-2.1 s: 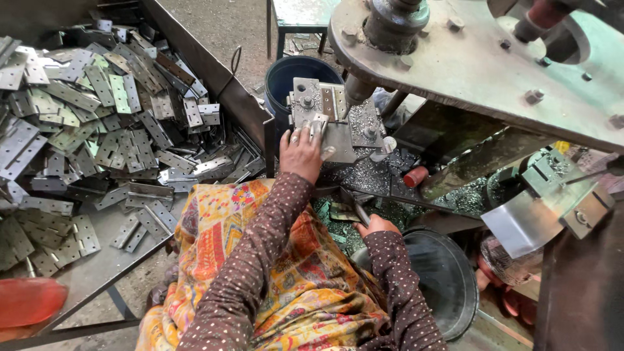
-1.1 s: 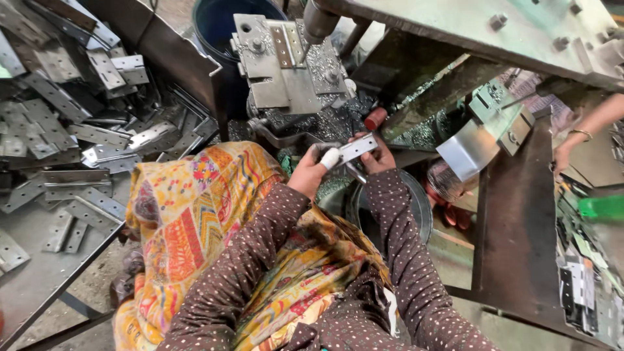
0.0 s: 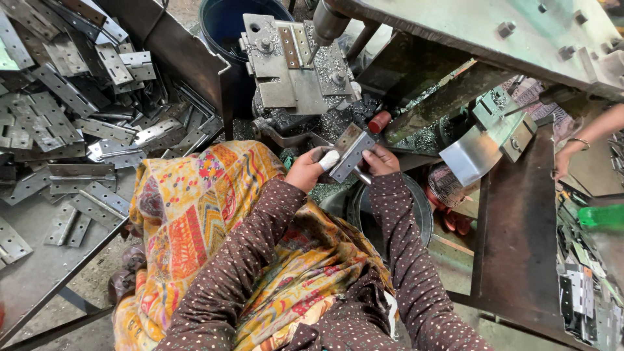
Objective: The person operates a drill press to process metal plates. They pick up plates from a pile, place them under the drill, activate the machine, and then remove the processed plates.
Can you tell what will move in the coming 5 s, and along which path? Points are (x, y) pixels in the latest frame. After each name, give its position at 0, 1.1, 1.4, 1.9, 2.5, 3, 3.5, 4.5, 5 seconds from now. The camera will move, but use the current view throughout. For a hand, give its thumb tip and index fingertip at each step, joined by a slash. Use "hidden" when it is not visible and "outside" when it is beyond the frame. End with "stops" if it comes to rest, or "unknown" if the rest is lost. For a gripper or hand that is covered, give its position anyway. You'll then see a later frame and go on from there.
drill press feed lever: (362, 175) (335, 157) (334, 162) (331, 173) (332, 168) stops
rusty brown steel hinge: (295, 46) (295, 46) (296, 45) (294, 43) (291, 27) hidden hidden hidden hidden
steel hinge with holes: (350, 153) (307, 97) (302, 88) (299, 84) (297, 65) (294, 56) (299, 65) (305, 90) (307, 101)
left hand: (331, 158)/(336, 153) (313, 121)/(306, 114) (306, 107)/(302, 98) (307, 110)/(302, 104) (301, 89)/(297, 93) (302, 94)/(298, 97) (301, 104)/(301, 102) (310, 92)/(310, 79) (324, 129)/(307, 111)
right hand: (366, 153)/(361, 147) (330, 180)/(347, 167) (329, 179)/(344, 173) (327, 187)/(342, 185) (327, 186)/(342, 184) (327, 186)/(342, 184) (328, 184)/(343, 182) stops

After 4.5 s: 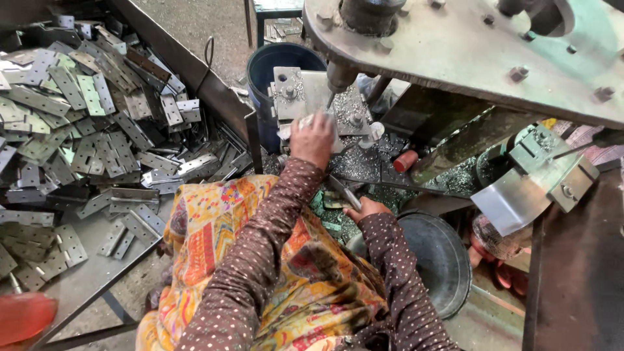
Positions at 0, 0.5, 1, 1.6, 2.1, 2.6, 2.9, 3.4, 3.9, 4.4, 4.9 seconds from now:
drill press feed lever: (350, 197) (352, 199) (347, 207) (346, 210) (347, 210) (344, 214) (353, 199) stops
steel hinge with holes: (324, 127) (325, 136) (322, 119) (323, 120) (322, 111) (317, 105) (316, 95) stops
steel hinge with holes: (197, 168) (197, 168) (197, 168) (197, 168) (197, 168) (197, 168) (197, 168) (197, 168) (183, 171) (169, 174) (187, 169)
left hand: (328, 129)/(328, 117) (340, 163)/(325, 146) (324, 141)/(319, 137) (324, 144)/(319, 142) (324, 137)/(318, 132) (322, 133)/(313, 143) (322, 131)/(315, 135) (257, 137)/(256, 130) (199, 171)/(195, 153) (165, 171)/(159, 164) (177, 181)/(155, 168)
right hand: (344, 212)/(362, 212) (345, 213)/(363, 212) (340, 219)/(354, 222) (341, 226)/(355, 225) (341, 223)/(354, 220) (341, 225)/(355, 223) (348, 214)/(365, 212) stops

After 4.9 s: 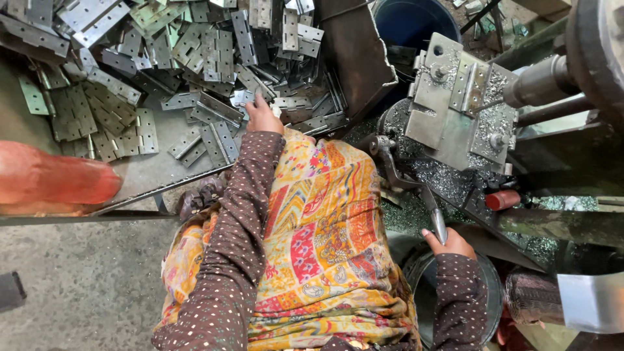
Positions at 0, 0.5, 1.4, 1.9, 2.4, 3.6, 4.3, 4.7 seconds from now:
drill press feed lever: (436, 219) (433, 218) (430, 212) (434, 215) (408, 223) (414, 219) (422, 213) (425, 218)
steel hinge with holes: (469, 88) (469, 88) (469, 88) (467, 94) (463, 81) (464, 72) hidden hidden
steel hinge with holes: (283, 105) (292, 95) (460, 140) (447, 139) (448, 123) (448, 114) (458, 90) (456, 97)
left hand: (271, 115)/(256, 92) (297, 102)/(287, 92) (445, 161)/(458, 151) (441, 163)/(447, 142) (452, 156)/(445, 132) (441, 146)/(431, 147) (446, 128)/(437, 125) (447, 143)/(437, 137)
right hand: (424, 232)/(439, 239) (422, 232)/(436, 238) (420, 227)/(434, 234) (419, 227)/(440, 234) (400, 232)/(414, 237) (406, 227)/(419, 231) (412, 227)/(424, 235) (413, 229)/(427, 237)

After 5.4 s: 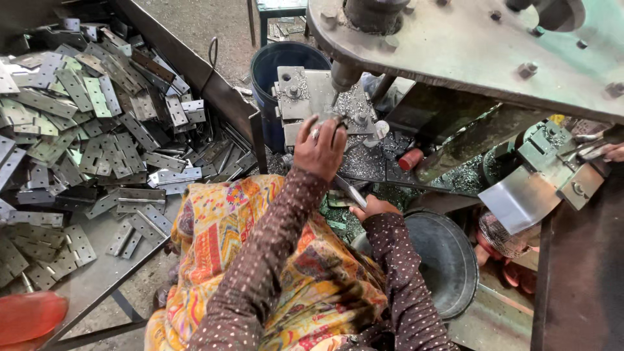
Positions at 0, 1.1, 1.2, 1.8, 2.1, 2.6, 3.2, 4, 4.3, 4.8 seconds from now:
drill press feed lever: (354, 195) (352, 206) (353, 208) (355, 211) (350, 211) (354, 205) (361, 192) (363, 191) (357, 194) (355, 191)
steel hinge with holes: (331, 127) (327, 108) (327, 116) (322, 113) (321, 100) (316, 86) stops
steel hinge with holes: (175, 179) (175, 179) (175, 179) (175, 179) (175, 179) (175, 179) (170, 174) (164, 169) (192, 127) (320, 116)
left hand: (342, 131)/(340, 128) (328, 140)/(325, 128) (328, 140)/(325, 130) (329, 139)/(320, 134) (324, 128)/(318, 126) (322, 117)/(317, 111) (159, 167)/(139, 152) (180, 166)/(174, 156) (196, 136)/(197, 123) (334, 154)/(312, 133)
right hand: (351, 209)/(369, 207) (347, 223)/(359, 221) (347, 222)/(364, 222) (351, 219)/(365, 216) (346, 222)/(361, 222) (349, 214)/(363, 211) (358, 208)/(375, 207) (357, 206)/(374, 203) (352, 209)/(369, 207) (349, 209)/(370, 208)

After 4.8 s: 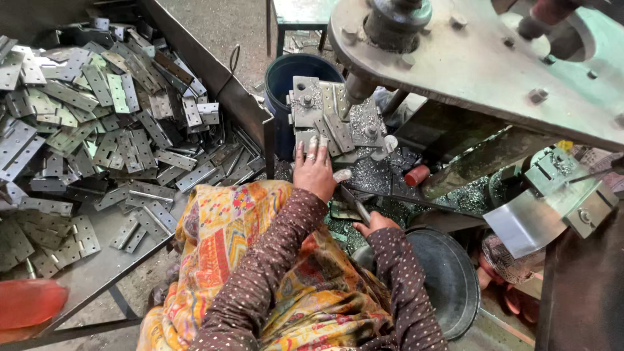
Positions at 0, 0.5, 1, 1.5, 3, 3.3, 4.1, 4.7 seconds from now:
drill press feed lever: (360, 210) (358, 210) (360, 212) (355, 226) (353, 225) (359, 220) (361, 207) (357, 209)
steel hinge with holes: (333, 135) (337, 143) (335, 135) (332, 136) (333, 113) (333, 112) (343, 153) (309, 144)
left hand: (343, 171)/(323, 149) (340, 170)/(335, 162) (343, 152)/(331, 153) (336, 156)/(332, 153) (337, 148)/(333, 154) (336, 150)/(331, 155) (341, 175)/(340, 164) (329, 154)/(332, 138)
right hand: (353, 227)/(374, 227) (353, 226)/(373, 226) (355, 227)/(374, 229) (350, 238)/(367, 239) (345, 238)/(359, 237) (354, 233)/(368, 236) (362, 211)/(373, 211) (363, 214)/(371, 214)

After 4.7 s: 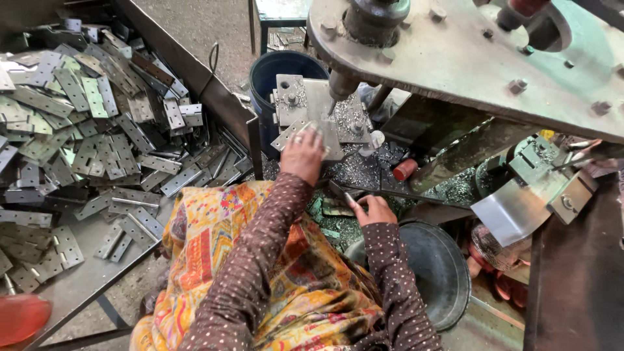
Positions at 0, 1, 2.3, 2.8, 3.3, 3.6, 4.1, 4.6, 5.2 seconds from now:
drill press feed lever: (348, 199) (345, 217) (356, 209) (351, 209) (351, 199) (358, 199) (358, 198) (350, 201) (348, 200)
steel hinge with holes: (295, 136) (325, 125) (321, 106) (318, 95) stops
steel hinge with holes: (135, 202) (135, 202) (135, 202) (118, 201) (103, 201) (102, 198) (107, 169) (302, 129) (325, 143)
left hand: (316, 145)/(318, 128) (322, 146)/(317, 139) (324, 142)/(319, 138) (306, 141)/(307, 134) (137, 204)/(77, 195) (126, 197)/(85, 197) (117, 161)/(77, 152) (290, 107)/(282, 79) (330, 160)/(316, 148)
right hand: (354, 204)/(362, 203) (341, 230)/(352, 224) (352, 221)/(367, 219) (345, 227)/(358, 229) (346, 213)/(364, 212) (351, 212)/(369, 208) (351, 213)/(366, 211) (345, 213)/(362, 212) (344, 215)/(363, 210)

